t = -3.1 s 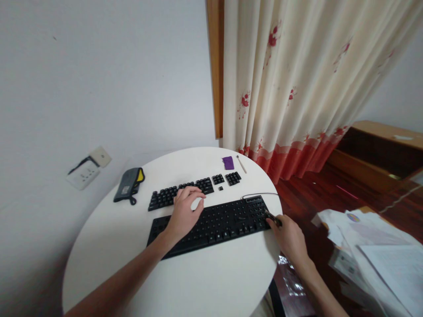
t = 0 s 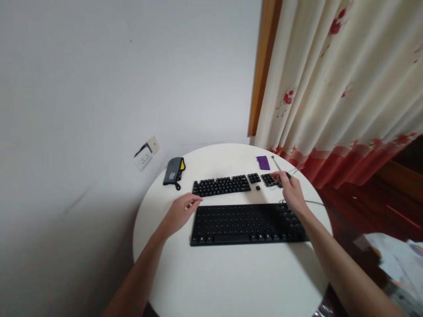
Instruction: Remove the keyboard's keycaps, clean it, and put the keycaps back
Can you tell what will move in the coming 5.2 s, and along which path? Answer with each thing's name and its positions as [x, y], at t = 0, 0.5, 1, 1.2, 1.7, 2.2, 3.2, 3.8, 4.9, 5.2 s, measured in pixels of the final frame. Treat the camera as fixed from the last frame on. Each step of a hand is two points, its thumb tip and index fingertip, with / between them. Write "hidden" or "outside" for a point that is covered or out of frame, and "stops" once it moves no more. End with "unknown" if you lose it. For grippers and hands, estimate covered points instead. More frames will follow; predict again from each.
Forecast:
wire keycap puller: [288, 176] [228, 204] [228, 212] stops
black Ctrl keycap: [194, 240] [194, 243] [186, 224] [191, 204] [192, 205] [193, 202] stops
black Windows keycap: [202, 240] [202, 240] [202, 240] [202, 240] [202, 240] [202, 240] [202, 249] [199, 243] [198, 200] [198, 200]
left hand: [200, 202]/[202, 203] [198, 247]/[200, 240] [190, 225]/[190, 222] [193, 205]/[190, 202] [193, 208]/[187, 203] [194, 205]/[190, 203] [206, 254]/[208, 247] [201, 244]/[203, 241] [200, 204]/[196, 190] [199, 203]/[195, 189]
right hand: [281, 172]/[271, 176] [223, 200]/[217, 211] [223, 207]/[218, 218] [222, 208]/[218, 220] stops

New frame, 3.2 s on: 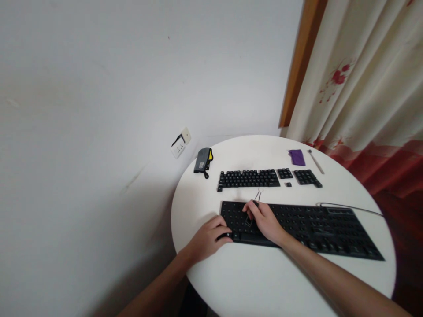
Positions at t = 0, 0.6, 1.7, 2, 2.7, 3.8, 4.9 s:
black Windows keycap: [229, 235] [226, 229] [225, 189] stops
black Alt keycap: [237, 237] [237, 237] [237, 237] [237, 237] [237, 237] [238, 236] [230, 189]
left hand: [231, 240]/[234, 234] [227, 230]/[229, 228] [226, 192]/[223, 179] [225, 191]/[222, 178] [220, 193]/[215, 180] [240, 241]/[241, 235] [233, 193]/[231, 183]

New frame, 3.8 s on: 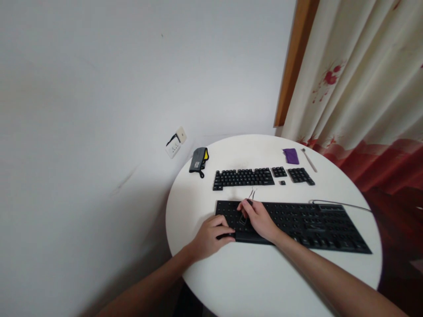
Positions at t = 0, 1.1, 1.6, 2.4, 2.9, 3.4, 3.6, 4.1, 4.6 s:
wire keycap puller: [249, 204] [248, 204] [249, 204] [272, 186] [267, 189] stops
black Alt keycap: [231, 234] [225, 189] stops
black spacebar keycap: [253, 238] [253, 238] [253, 238] [255, 238] [256, 238] [236, 185] [239, 188] stops
left hand: [234, 240]/[236, 234] [228, 192]/[225, 183] [227, 191]/[224, 180] [259, 245]/[261, 234] [259, 242]/[262, 235] [239, 189]/[240, 184] [241, 191]/[241, 185] [240, 192]/[240, 191] [241, 191]/[241, 190]
right hand: [242, 200]/[238, 211] [242, 200]/[239, 211] [243, 200]/[239, 210] [266, 180]/[259, 192] [262, 184]/[256, 195] stops

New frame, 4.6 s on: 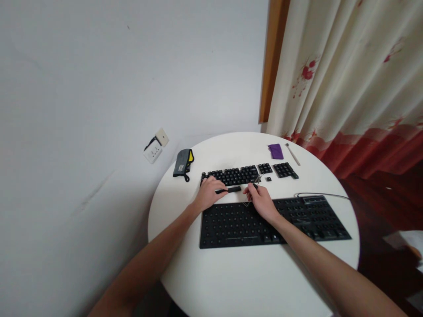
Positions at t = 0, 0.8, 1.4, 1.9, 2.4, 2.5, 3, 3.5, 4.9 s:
wire keycap puller: [254, 188] [255, 188] [255, 188] [255, 187] [280, 180] [285, 185] [284, 208] [285, 209] [274, 235]
left hand: [228, 192]/[228, 191] [230, 191]/[229, 189] [227, 189]/[228, 186] [193, 184]/[191, 178] [200, 185]/[200, 183] [216, 194]/[218, 195] [257, 222]/[256, 220] [231, 239]/[231, 232] [261, 211]/[260, 216]
right hand: [249, 183]/[244, 195] [248, 183]/[244, 195] [248, 183]/[244, 195] [249, 182]/[245, 195] [272, 175]/[270, 180] [274, 182]/[275, 187] [280, 202]/[278, 209] [280, 204]/[278, 211] [268, 230]/[267, 239]

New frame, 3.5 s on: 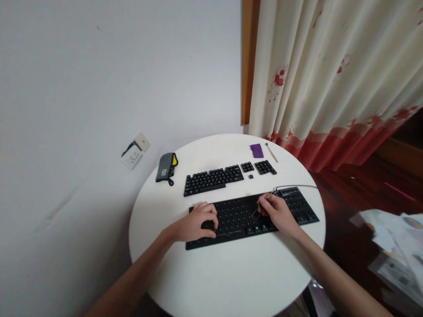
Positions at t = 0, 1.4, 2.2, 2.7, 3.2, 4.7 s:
wire keycap puller: [264, 203] [255, 227] [249, 189] [241, 189] [243, 189] [260, 178]
black Alt keycap: [249, 230] [250, 231] [238, 198] [229, 194] [231, 194] [226, 185]
left hand: [217, 237]/[216, 230] [243, 207]/[243, 211] [238, 203]/[238, 198] [230, 196]/[231, 191] [231, 198]/[235, 193] [229, 186]/[230, 185]
right hand: [260, 198]/[259, 205] [250, 223]/[250, 232] [241, 185]/[240, 195] [236, 187]/[229, 191] [237, 186]/[233, 194] [256, 173]/[249, 178]

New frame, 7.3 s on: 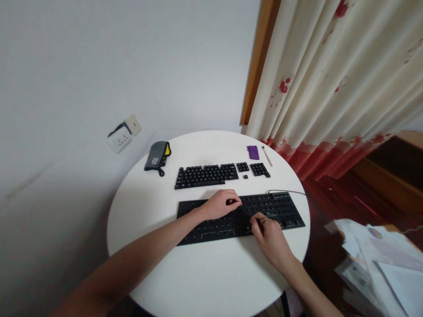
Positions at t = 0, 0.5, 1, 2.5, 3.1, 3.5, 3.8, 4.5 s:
wire keycap puller: [260, 225] [266, 201] [248, 187] [262, 186] [248, 177] [249, 177] [257, 180] [272, 219]
black modifier keycap: [253, 229] [249, 205] [236, 191] [226, 181] stops
left hand: [241, 204]/[243, 207] [242, 201]/[245, 196] [235, 192]/[238, 190] [228, 182]/[229, 181] [227, 184]/[230, 174] [227, 184]/[230, 172] [228, 184]/[230, 171] [230, 178]/[234, 173]
right hand: [252, 221]/[250, 229] [260, 196]/[256, 203] [242, 183]/[236, 186] [259, 181]/[251, 184] [243, 175]/[238, 183] [242, 176]/[237, 183] [251, 175]/[244, 182] [264, 217]/[263, 223]

